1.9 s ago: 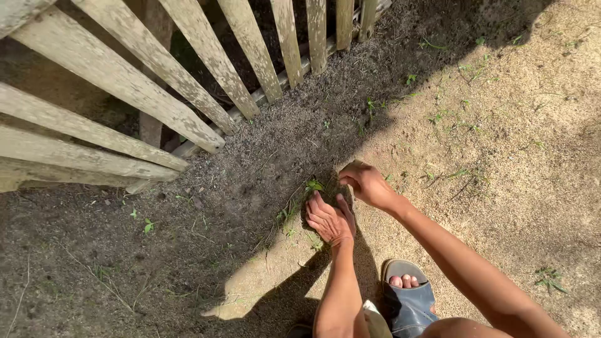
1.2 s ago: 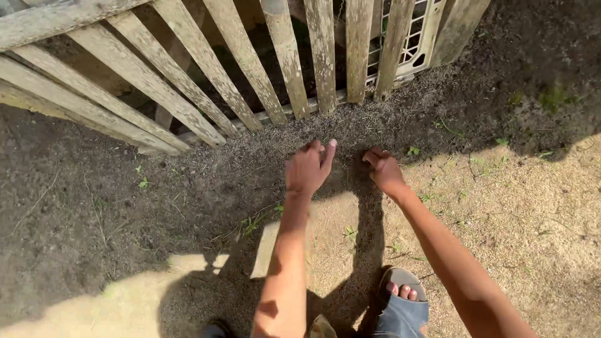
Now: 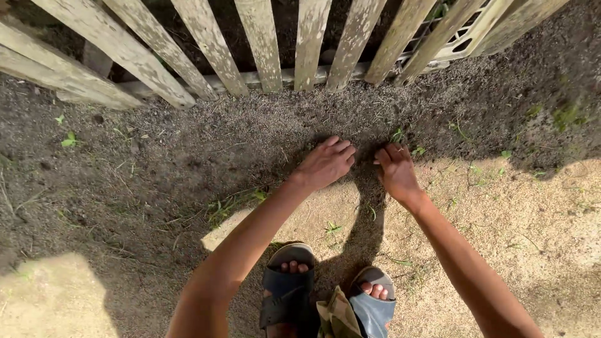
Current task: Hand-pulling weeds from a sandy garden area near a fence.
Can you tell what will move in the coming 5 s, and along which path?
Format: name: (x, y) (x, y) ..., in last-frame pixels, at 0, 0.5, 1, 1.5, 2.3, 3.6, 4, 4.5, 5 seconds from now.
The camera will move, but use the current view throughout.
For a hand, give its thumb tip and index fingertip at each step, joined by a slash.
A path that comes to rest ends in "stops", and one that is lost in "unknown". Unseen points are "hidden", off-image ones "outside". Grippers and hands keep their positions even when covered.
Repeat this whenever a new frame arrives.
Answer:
small green weed sprig: (418, 150) (418, 150) (418, 150) (418, 150) (421, 146) (447, 166) (417, 195) stops
left hand: (341, 162)/(341, 160) (353, 163)/(350, 162) (356, 161)/(347, 158) (343, 161)/(362, 154) (378, 160)/(377, 155) (377, 156)/(385, 150) (378, 156)/(388, 149) (384, 158)/(398, 150) (377, 151)/(387, 145)
right hand: (379, 160)/(375, 156) (383, 164)/(382, 161) (371, 165)/(369, 158) (399, 169)/(406, 157) (409, 170)/(403, 159) (434, 161)/(442, 154) (482, 145)/(475, 140) (429, 154)/(432, 150) (453, 126)/(457, 122)

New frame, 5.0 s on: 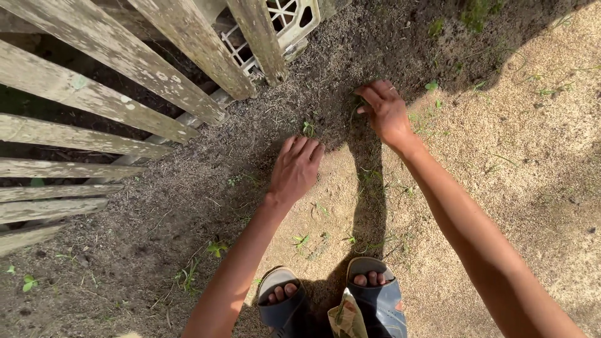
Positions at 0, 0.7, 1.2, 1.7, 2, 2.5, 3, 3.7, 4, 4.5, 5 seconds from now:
long curved grass blade: (357, 100) (368, 62) (379, 182) (379, 182) (379, 182) (379, 182) (379, 182) (379, 182) (379, 182) hidden hidden
bunch of leafy weeds: hidden hidden (392, 123) (392, 117) (406, 105) (428, 96) (397, 94) (377, 106) (388, 123) (404, 151) (361, 170)
left hand: (313, 155)/(320, 145) (313, 159)/(313, 147) (318, 164)/(325, 153) (319, 168)/(319, 158) (313, 171)/(314, 161) (313, 166)/(313, 158) (312, 174)/(313, 165) (310, 173)/(310, 163) (319, 176)/(319, 165) (348, 183)/(352, 172) (350, 183)/(349, 183)
right hand: (363, 99)/(362, 94) (383, 55)/(387, 54) (390, 127)/(388, 117) (386, 112)/(385, 109) (406, 109)/(399, 105) (430, 101)/(416, 92) (399, 100)/(397, 99) (375, 108)/(378, 104) (390, 125)/(389, 120) (418, 146)/(407, 142) (370, 165)/(365, 166)

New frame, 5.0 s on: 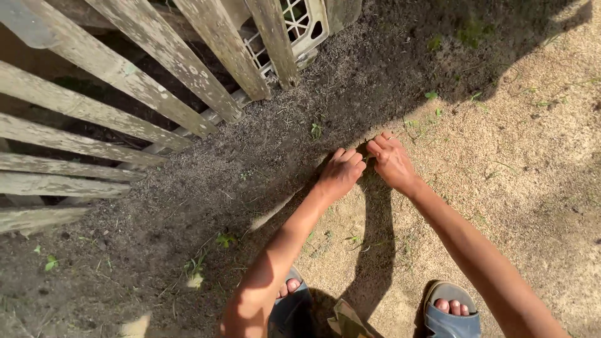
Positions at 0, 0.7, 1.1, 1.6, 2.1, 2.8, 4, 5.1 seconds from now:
yellow-green leafy weed: (224, 239) (224, 239) (224, 239) (224, 239) (240, 227) (203, 290) stops
bunch of leafy weeds: (369, 156) (362, 153) (351, 198) stops
left hand: (359, 171)/(359, 171) (291, 210)/(289, 185) (295, 246)/(301, 231) (282, 239)/(281, 224) (250, 213)/(250, 212) (337, 231)/(333, 219) (318, 219)/(320, 216) (301, 230)/(311, 213)
right hand: (379, 154)/(374, 155) (368, 147)/(359, 148) (356, 205)/(333, 177) (368, 172)/(358, 158) (351, 185)/(345, 169) (366, 188)/(360, 189) (365, 174)/(350, 176) (373, 204)/(365, 202)

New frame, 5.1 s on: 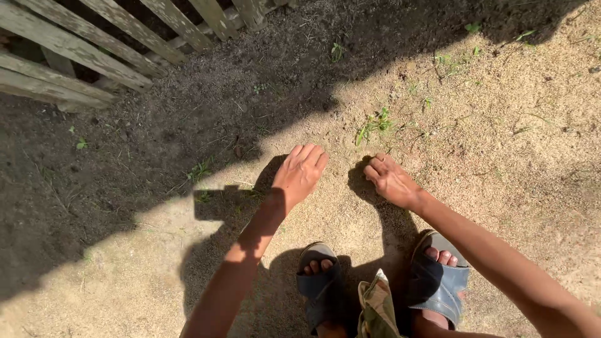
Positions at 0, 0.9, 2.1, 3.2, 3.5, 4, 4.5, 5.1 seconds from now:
left hand: (309, 166)/(322, 151) (320, 150)/(330, 147) (320, 148)/(328, 136) (354, 136)/(359, 136) (356, 139)/(363, 128) (325, 66)/(334, 53) (348, 147)/(327, 133) (356, 150)/(329, 135)
right hand: (390, 157)/(382, 154) (390, 130)/(383, 128) (363, 148)/(359, 123) (429, 110)/(426, 108) (402, 113)/(400, 114) (379, 132)/(381, 139) (394, 132)/(387, 132) (430, 103)/(421, 108)

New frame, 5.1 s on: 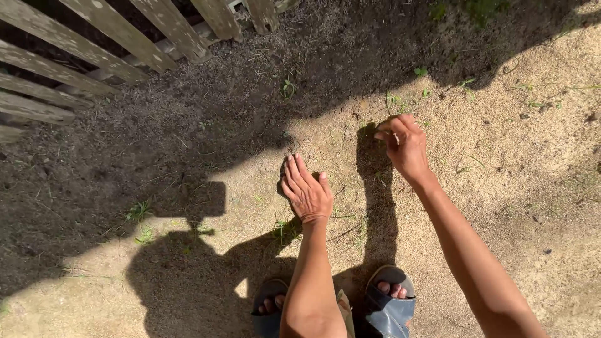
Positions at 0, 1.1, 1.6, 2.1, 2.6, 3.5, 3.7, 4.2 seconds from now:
broad-leaved seedling: (421, 71) (421, 71) (421, 71) (405, 98) (383, 126) (364, 141) stops
right hand: (390, 124)/(382, 129) (402, 112)/(395, 107) (436, 96)/(435, 95) (394, 101)/(399, 97) (390, 122)/(384, 122) (367, 159)/(363, 152) (402, 148)/(393, 144) (397, 175)/(381, 172)

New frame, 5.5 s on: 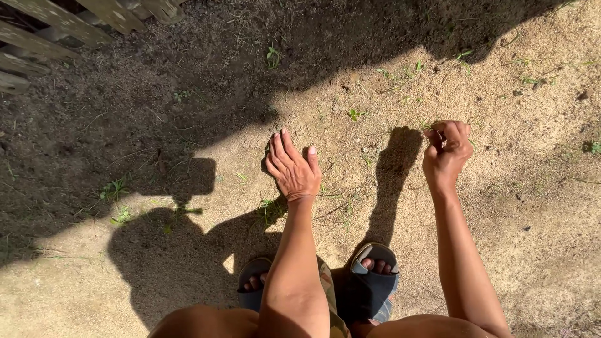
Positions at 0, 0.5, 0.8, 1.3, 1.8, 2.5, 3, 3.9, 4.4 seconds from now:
bunch of thin grass blades: (427, 130) (375, 155) (363, 158) (357, 146) (345, 192) (339, 215) (341, 226) (362, 199) (346, 216)
left hand: (311, 147)/(281, 132) (311, 147)/(281, 132) (308, 149)/(279, 133) (318, 186)/(299, 162) (315, 180)/(321, 176) (328, 190)/(343, 187) (310, 146)/(317, 142) (303, 161)/(306, 161) (307, 166)/(313, 151)
right hand: (436, 130)/(428, 133) (399, 154)/(391, 156) (378, 159)/(366, 157) (381, 156)/(368, 153) (357, 193)/(349, 196) (349, 214)/(341, 206) (358, 220)/(340, 215) (380, 196)/(365, 190) (356, 218)/(347, 215)

